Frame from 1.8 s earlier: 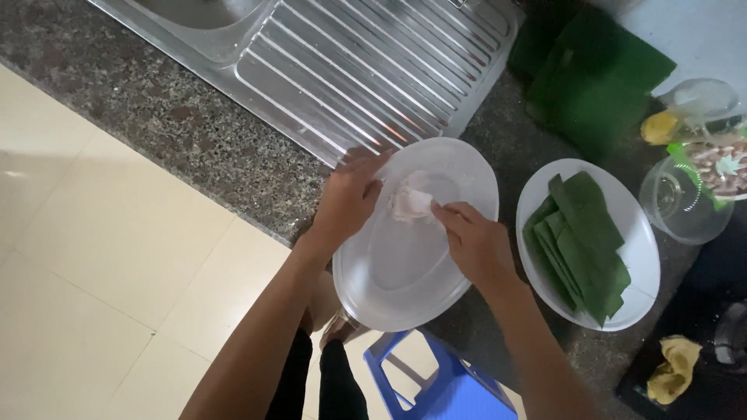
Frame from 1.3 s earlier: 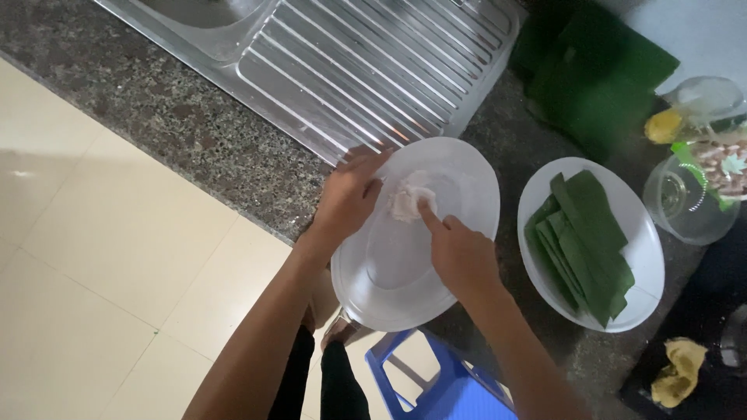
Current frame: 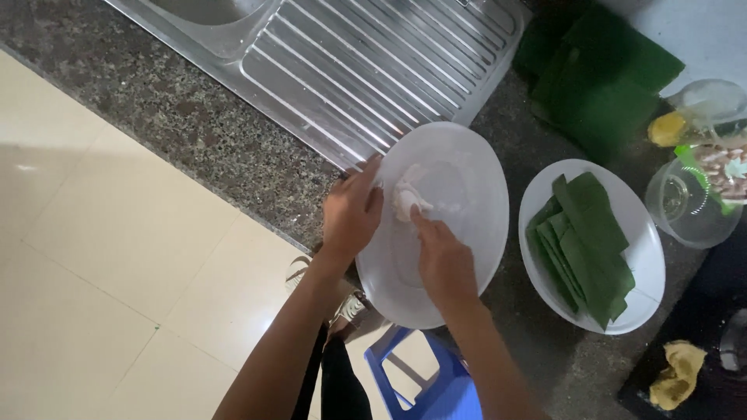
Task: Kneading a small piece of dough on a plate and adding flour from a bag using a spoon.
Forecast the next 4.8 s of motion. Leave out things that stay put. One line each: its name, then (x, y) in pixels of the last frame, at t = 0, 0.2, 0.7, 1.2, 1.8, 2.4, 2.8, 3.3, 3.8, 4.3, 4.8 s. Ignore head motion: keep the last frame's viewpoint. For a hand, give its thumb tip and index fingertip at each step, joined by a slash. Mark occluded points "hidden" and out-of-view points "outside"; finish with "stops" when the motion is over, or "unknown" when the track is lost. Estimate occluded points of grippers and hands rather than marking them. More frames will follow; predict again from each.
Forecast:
large white oval plate: (432, 225) (431, 225) (429, 225) (419, 234) (415, 224) (416, 222) (417, 221) (419, 219) (418, 220) (422, 220) (429, 211)
small white plastic spoon: (417, 207) (435, 198) (418, 201) (453, 200) (440, 193) (426, 206) (426, 208) (447, 192) (436, 204) (430, 205) (433, 196)
left hand: (375, 190)/(377, 162) (376, 190)/(378, 162) (375, 188)/(378, 159) (389, 178)/(400, 153) (367, 182)/(377, 159) (367, 178)/(379, 154) (367, 180)/(377, 154) (368, 182)/(376, 154) (367, 182)/(376, 157) (369, 182)/(377, 155) (367, 195)/(363, 164)
right hand: (424, 234)/(416, 214) (447, 226)/(442, 193) (427, 229)/(411, 199) (465, 224)/(467, 199) (447, 197)/(442, 191) (443, 233)/(422, 206) (433, 238)/(416, 208) (460, 208)/(461, 191) (446, 227)/(441, 200) (435, 233)/(420, 200) (445, 224)/(438, 204)

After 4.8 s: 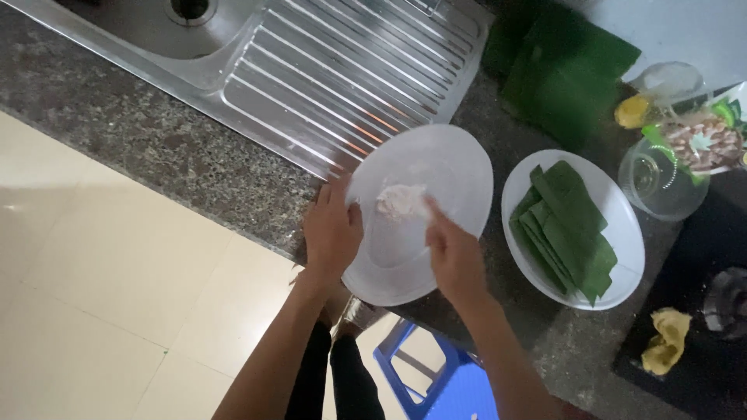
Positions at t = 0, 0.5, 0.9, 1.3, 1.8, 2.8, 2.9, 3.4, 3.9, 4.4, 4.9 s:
small lump of white dough: (400, 201) (401, 204) (392, 209) (391, 208) (390, 206) (397, 207) (397, 205) (400, 204) (400, 207) (407, 215) (401, 219)
small white plastic spoon: (418, 202) (418, 205) (402, 204) (398, 210) (398, 209) (414, 200) (401, 205) (415, 204) (407, 214) (454, 210) (409, 219)
left hand: (356, 206)/(350, 177) (362, 211)/(348, 190) (365, 212)/(349, 191) (363, 212)/(350, 193) (363, 213)/(350, 198) (360, 212)/(348, 206) (361, 212)/(347, 206) (362, 213)/(349, 202) (363, 221)/(350, 214) (375, 238)/(347, 227) (365, 226)/(339, 215)
right hand: (432, 227)/(424, 208) (423, 220)/(421, 205) (417, 231)/(411, 204) (405, 238)/(393, 209) (407, 241)/(396, 212) (421, 228)/(415, 207) (409, 234)/(402, 200) (426, 236)/(416, 202) (418, 246)/(404, 212) (461, 226)/(463, 219) (424, 237)/(420, 226)

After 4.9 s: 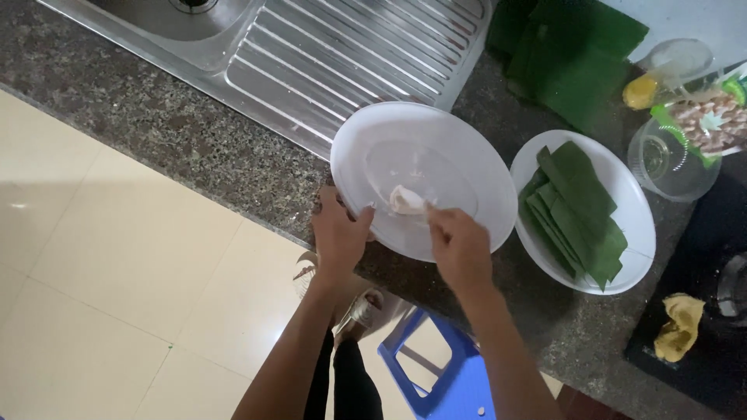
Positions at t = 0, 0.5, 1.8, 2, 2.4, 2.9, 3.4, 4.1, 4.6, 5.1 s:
large white oval plate: (424, 182) (422, 179) (423, 179) (422, 176) (424, 175) (424, 176) (427, 177) (429, 175) (433, 173) (435, 171)
small lump of white dough: (406, 201) (412, 201) (417, 203) (410, 200) (413, 200) (413, 199) (412, 197) (409, 187) (404, 189) (406, 181)
small white plastic spoon: (414, 201) (419, 206) (433, 200) (416, 201) (417, 203) (427, 200) (420, 201) (447, 172) (413, 193) (412, 183)
left hand: (370, 207)/(344, 197) (369, 212)/(346, 204) (390, 229)/(369, 226) (392, 231)/(368, 230) (389, 231)/(366, 230) (393, 234)/(369, 227) (391, 224)/(361, 211) (372, 188)/(358, 176) (369, 179)/(359, 169) (368, 171)/(357, 152)
right hand: (430, 218)/(426, 208) (427, 236)/(414, 205) (440, 222)/(438, 206) (421, 234)/(420, 208) (426, 236)/(416, 204) (439, 235)/(429, 201) (437, 228)/(418, 201) (461, 185)/(456, 175) (432, 215)/(420, 210) (418, 205)/(399, 182)

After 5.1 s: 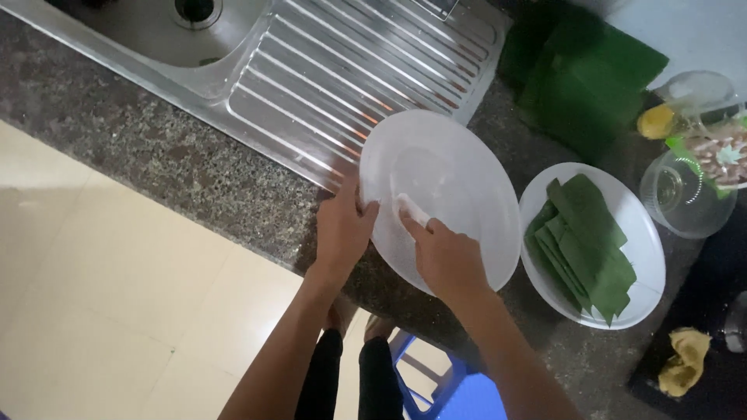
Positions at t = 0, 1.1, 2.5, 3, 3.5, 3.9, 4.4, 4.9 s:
large white oval plate: (440, 203) (420, 225) (404, 236) (406, 232) (407, 227) (407, 228) (413, 222) (413, 221)
small lump of white dough: (410, 211) (396, 218) (394, 220) (394, 216) (395, 211) (392, 210) (388, 212) (385, 214)
small white plastic spoon: (416, 213) (414, 210) (403, 213) (401, 215) (390, 213) (396, 210) (409, 215) (397, 210)
left hand: (371, 201)/(360, 180) (381, 173)/(378, 153) (364, 183)/(376, 162) (360, 186)/(369, 162) (347, 211)/(343, 181) (345, 212)/(340, 182) (348, 224)/(334, 198) (348, 225)/(334, 201)
right hand: (422, 237)/(403, 211) (432, 231)/(425, 213) (428, 215)/(413, 203) (420, 244)/(397, 210) (406, 239)/(388, 206) (411, 239)/(395, 206) (422, 228)/(414, 212) (417, 240)/(407, 203)

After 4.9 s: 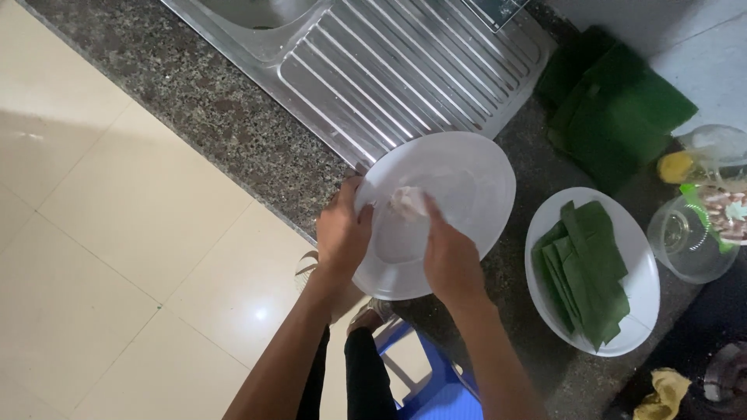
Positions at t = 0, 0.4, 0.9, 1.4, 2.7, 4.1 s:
large white oval plate: (432, 216) (432, 215) (436, 214) (435, 215) (441, 199) (442, 192)
small lump of white dough: (407, 203) (408, 205) (408, 201) (407, 204) (411, 210) (437, 218)
small white plastic spoon: (420, 202) (421, 205) (405, 210) (413, 207) (419, 216) (443, 217)
left hand: (369, 208)/(360, 182) (368, 209)/(360, 185) (368, 210)/(361, 184) (370, 211)/(359, 188) (391, 238)/(375, 233) (379, 219)/(367, 222)
right hand: (433, 233)/(431, 197) (433, 237)/(417, 198) (413, 240)/(399, 203) (423, 233)/(410, 196) (421, 248)/(409, 212) (460, 252)/(454, 222)

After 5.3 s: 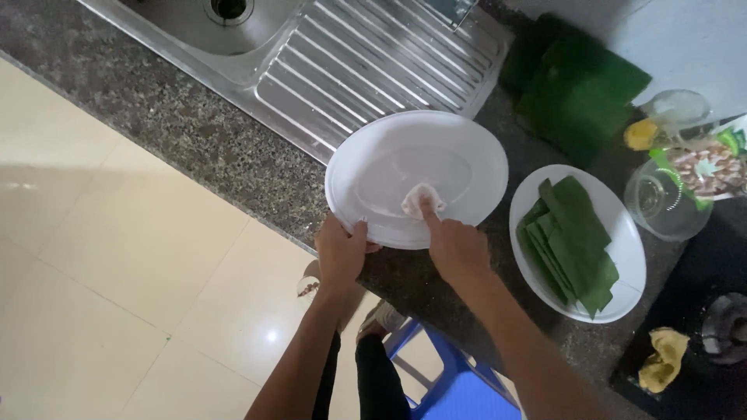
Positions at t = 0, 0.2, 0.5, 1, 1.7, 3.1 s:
small white plastic spoon: (426, 203) (428, 200) (427, 197) (455, 189) (432, 196) (437, 180)
left hand: (366, 222)/(354, 225) (365, 224)/(352, 228) (359, 232)/(355, 239) (388, 210)/(396, 191) (387, 212)/(395, 187) (377, 207)/(388, 177)
right hand: (440, 228)/(428, 199) (440, 228)/(428, 196) (443, 223)/(434, 196) (463, 208)/(466, 192) (442, 221)/(443, 186) (463, 200)/(458, 183)

